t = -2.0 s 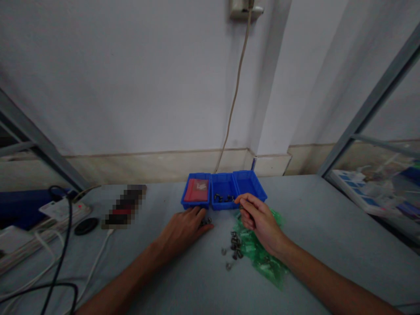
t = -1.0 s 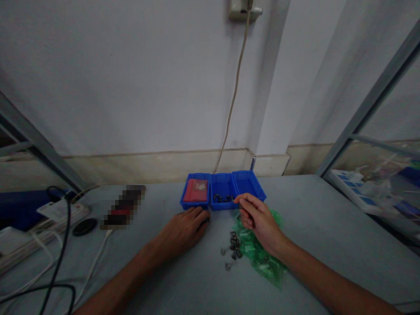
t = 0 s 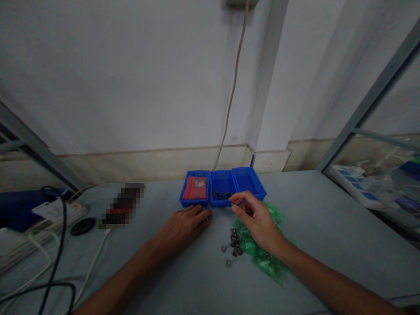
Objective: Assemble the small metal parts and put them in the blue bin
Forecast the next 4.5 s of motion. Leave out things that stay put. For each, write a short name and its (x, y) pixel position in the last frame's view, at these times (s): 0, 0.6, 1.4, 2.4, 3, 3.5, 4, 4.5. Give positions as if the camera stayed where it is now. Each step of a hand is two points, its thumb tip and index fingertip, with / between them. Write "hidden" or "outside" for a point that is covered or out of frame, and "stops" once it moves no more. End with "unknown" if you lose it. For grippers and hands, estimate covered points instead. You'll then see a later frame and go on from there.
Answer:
bunch of small dark metal parts: (206, 220) (204, 220) (202, 222) (199, 227) (203, 223) stops
left hand: (208, 222)/(211, 217) (208, 223)/(208, 219) (195, 232)/(208, 216) (195, 233)/(203, 228) (206, 228)/(211, 213) (208, 228)/(209, 214) (209, 228)/(211, 220) (209, 228)/(209, 221)

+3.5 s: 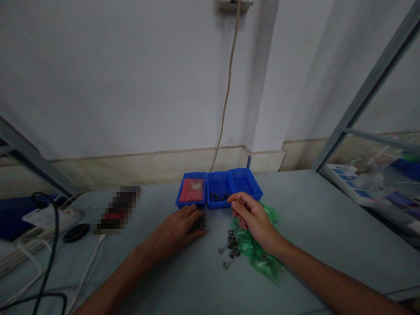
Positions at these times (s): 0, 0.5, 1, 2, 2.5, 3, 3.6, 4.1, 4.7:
small metal screw: (232, 202) (231, 205) (231, 205) (228, 206) (225, 210) (231, 206) (227, 206) (233, 203) (226, 207)
right hand: (231, 202)/(229, 202) (231, 203)/(228, 205) (231, 203)/(229, 206) (229, 205)/(225, 206) (225, 212)/(223, 208) (230, 203)/(226, 206) (228, 207)/(227, 204) (232, 199)/(229, 203) (227, 206)/(229, 207)

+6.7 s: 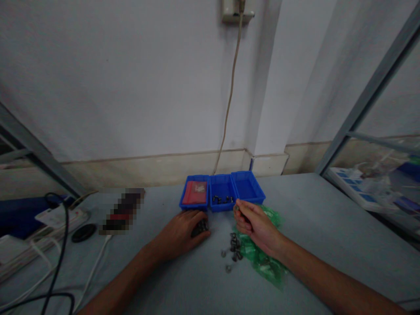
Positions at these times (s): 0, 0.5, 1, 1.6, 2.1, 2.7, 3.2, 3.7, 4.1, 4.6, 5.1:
small metal screw: (235, 202) (229, 211) (230, 208) (231, 207) (234, 203) (232, 206) (230, 207) (233, 203) (232, 203) (227, 213) (231, 206)
right hand: (236, 201)/(238, 214) (229, 211)/(232, 211) (231, 206)/(231, 209) (231, 210)/(232, 204) (234, 203)/(232, 203) (233, 205)/(229, 202) (230, 208)/(232, 208) (234, 204)/(233, 212) (232, 205)/(236, 218) (227, 215)/(231, 213) (231, 206)/(233, 206)

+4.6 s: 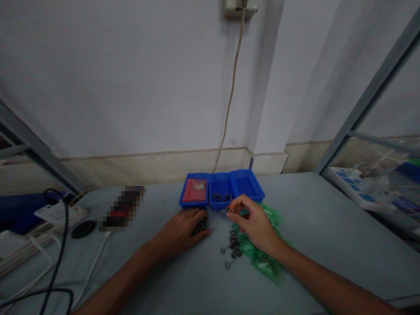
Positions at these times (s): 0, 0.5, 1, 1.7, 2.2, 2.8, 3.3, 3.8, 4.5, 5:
small metal screw: (227, 211) (231, 204) (240, 199) (240, 199) (239, 200) (239, 200) (234, 200) (231, 207) stops
right hand: (227, 213)/(230, 211) (231, 204)/(232, 205) (239, 196)/(238, 199) (239, 197)/(238, 199) (238, 197)/(236, 200) (238, 197)/(236, 200) (236, 201)/(234, 196) (231, 209)/(229, 205) stops

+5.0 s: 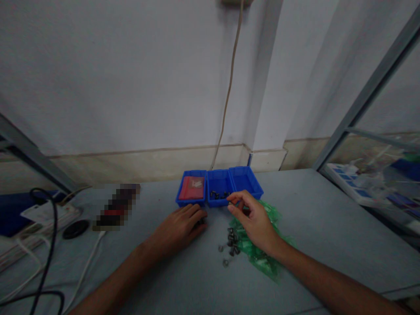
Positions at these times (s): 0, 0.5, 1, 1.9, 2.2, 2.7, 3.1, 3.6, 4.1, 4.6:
small metal screw: (229, 203) (229, 203) (229, 203) (233, 202) (233, 201) (234, 198) (236, 197) (234, 196) stops
right hand: (229, 205)/(228, 202) (230, 205)/(228, 201) (229, 205)/(228, 201) (233, 200)/(230, 202) (233, 199)/(230, 201) (234, 198)/(232, 200) (236, 195)/(233, 196) (236, 195)/(233, 194) (234, 198)/(233, 196) (233, 198)/(233, 195)

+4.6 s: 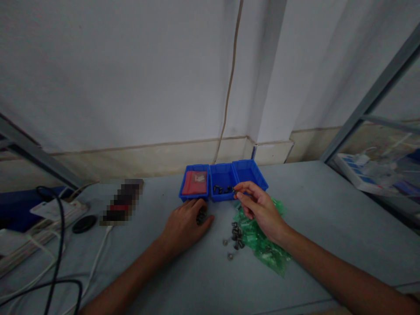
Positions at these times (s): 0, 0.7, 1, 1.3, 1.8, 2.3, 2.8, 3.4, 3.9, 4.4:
left hand: (210, 216)/(206, 213) (216, 222)/(207, 214) (216, 223)/(207, 214) (213, 222)/(207, 213) (216, 224)/(207, 213) (205, 209)/(205, 209) (203, 206)/(199, 210) (208, 212)/(207, 213) (208, 215)/(214, 210) (206, 211)/(206, 212)

